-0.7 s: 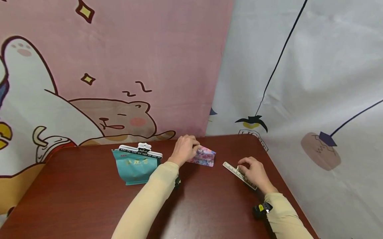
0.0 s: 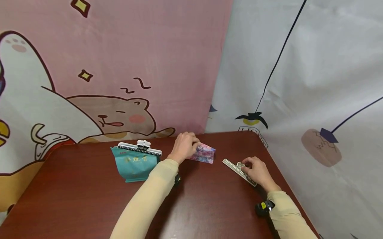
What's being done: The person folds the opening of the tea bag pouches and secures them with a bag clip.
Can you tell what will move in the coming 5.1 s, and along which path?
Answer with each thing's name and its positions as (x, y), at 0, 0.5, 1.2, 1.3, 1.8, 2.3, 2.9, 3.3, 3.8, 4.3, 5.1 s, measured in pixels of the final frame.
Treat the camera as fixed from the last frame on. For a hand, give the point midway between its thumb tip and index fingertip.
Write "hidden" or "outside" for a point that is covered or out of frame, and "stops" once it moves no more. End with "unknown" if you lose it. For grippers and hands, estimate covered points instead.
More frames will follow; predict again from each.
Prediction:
cream piano-key bag clip: (239, 171) (240, 171) (239, 168) (238, 167) (236, 162) (234, 158) (231, 155) (229, 154) stops
right hand: (247, 167) (248, 169) (246, 166) (246, 164) (245, 159) (242, 153) (240, 151) (238, 150) stops

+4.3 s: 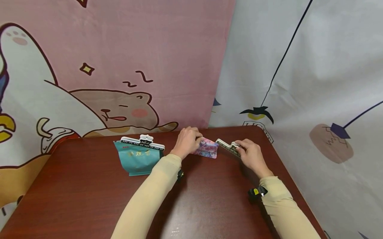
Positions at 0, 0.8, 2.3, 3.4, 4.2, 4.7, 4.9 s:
cream piano-key bag clip: (232, 149) (231, 149) (229, 149) (226, 148) (225, 147) (222, 147) (222, 147)
right hand: (241, 145) (241, 145) (239, 146) (236, 145) (234, 144) stops

